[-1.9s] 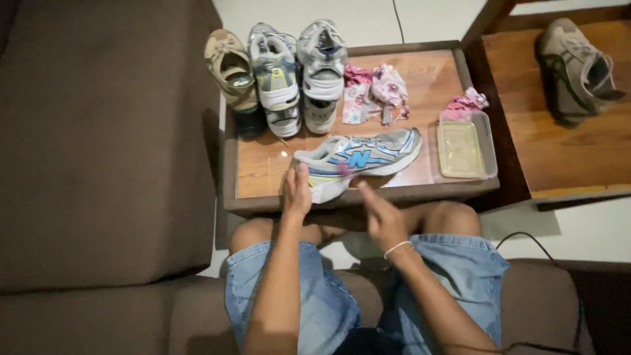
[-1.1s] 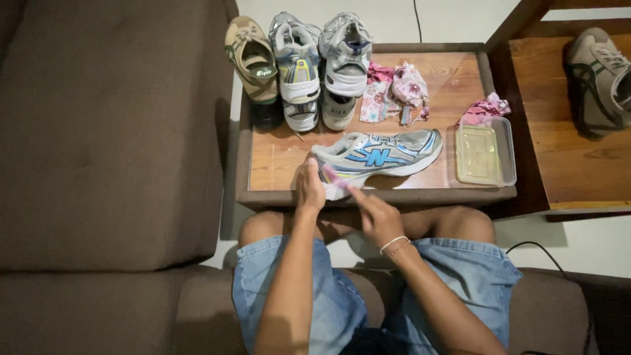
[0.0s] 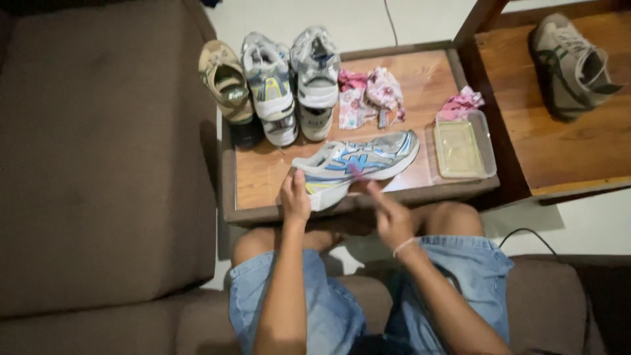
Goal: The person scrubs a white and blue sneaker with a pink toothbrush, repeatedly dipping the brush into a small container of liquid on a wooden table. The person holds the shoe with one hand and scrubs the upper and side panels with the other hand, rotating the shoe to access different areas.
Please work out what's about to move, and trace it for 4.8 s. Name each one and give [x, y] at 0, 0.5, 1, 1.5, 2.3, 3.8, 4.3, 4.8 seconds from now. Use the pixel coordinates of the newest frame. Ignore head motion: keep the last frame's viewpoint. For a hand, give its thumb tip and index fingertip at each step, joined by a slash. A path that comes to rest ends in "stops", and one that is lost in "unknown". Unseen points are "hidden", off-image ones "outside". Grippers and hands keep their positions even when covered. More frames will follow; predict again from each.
pink toothbrush: [362, 179] [401, 166] [411, 179] [406, 180] [396, 175] [360, 185] [346, 192] [339, 186]
left hand: [297, 171]/[302, 169] [312, 175]/[298, 166] [308, 177]/[298, 169] [309, 179]/[296, 170] [309, 177]/[299, 167] [310, 179]/[299, 168] [302, 173]/[299, 167] [291, 173]/[301, 162]
right hand: [378, 202]/[369, 186] [409, 201]/[404, 180] [416, 205]/[410, 184] [421, 202]/[417, 182] [405, 207]/[401, 188] [380, 211]/[370, 193] [372, 210]/[357, 195] [367, 208]/[353, 193]

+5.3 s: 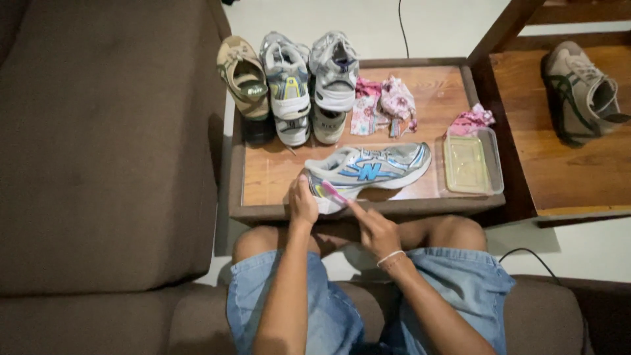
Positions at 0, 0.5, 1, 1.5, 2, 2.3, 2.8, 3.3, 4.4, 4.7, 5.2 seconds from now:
white and blue sneaker: [367, 173] [367, 169] [366, 168] [366, 172] [370, 187] [365, 177] stops
pink toothbrush: [339, 196] [342, 187] [333, 186] [429, 173] [487, 172] [425, 187] [414, 179] [372, 187] [385, 191] [407, 189] [395, 193]
left hand: [300, 176]/[312, 171] [301, 175]/[313, 171] [299, 176]/[314, 177] [303, 177]/[313, 174] [340, 202]/[323, 178] [321, 180]/[314, 181] stops
right hand: [367, 215]/[354, 199] [364, 214]/[352, 199] [356, 210]/[343, 196] [426, 204]/[425, 183] [483, 205]/[488, 179] [426, 214]/[422, 190] [411, 217]/[409, 193] [390, 220]/[384, 201] [400, 224]/[394, 200] [415, 221]/[409, 201] [416, 222]/[409, 204]

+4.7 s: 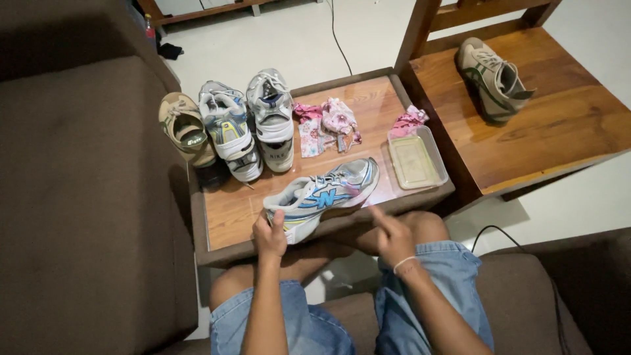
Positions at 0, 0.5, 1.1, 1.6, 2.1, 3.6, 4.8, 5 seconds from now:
white and blue sneaker: [321, 197] [322, 198] [327, 203] [329, 204] [330, 205] [328, 200] [330, 214] [329, 214]
pink toothbrush: [362, 199] [353, 205] [371, 202] [371, 202] [372, 196] [413, 164] [340, 223] [359, 200]
left hand: [280, 210]/[276, 209] [279, 210]/[277, 211] [291, 221]/[280, 214] [299, 224]/[285, 211] [300, 225]/[286, 211] [301, 214]/[284, 204] [296, 244]/[295, 227] [297, 246]/[295, 229]
right hand: [377, 227]/[366, 210] [380, 228]/[368, 212] [399, 226]/[386, 206] [400, 228]/[387, 207] [397, 217]/[386, 202] [421, 204]/[419, 180] [362, 243]/[347, 225] [372, 237]/[361, 217]

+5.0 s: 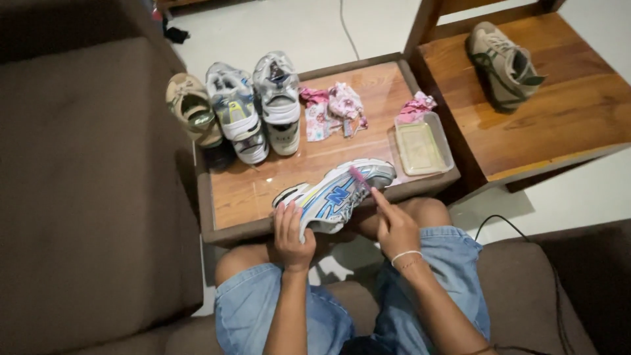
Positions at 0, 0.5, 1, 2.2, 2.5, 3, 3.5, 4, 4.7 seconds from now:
pink toothbrush: [364, 182] [356, 196] [368, 192] [341, 208] [349, 201] [330, 225] [351, 197] [360, 192] [348, 200]
right hand: [376, 220]/[366, 199] [380, 225]/[369, 206] [387, 219]/[381, 194] [368, 231]/[353, 217] [366, 227]/[354, 209] [358, 234]/[344, 220] [369, 224]/[359, 206] [366, 222]/[357, 208] [371, 226]/[360, 206]

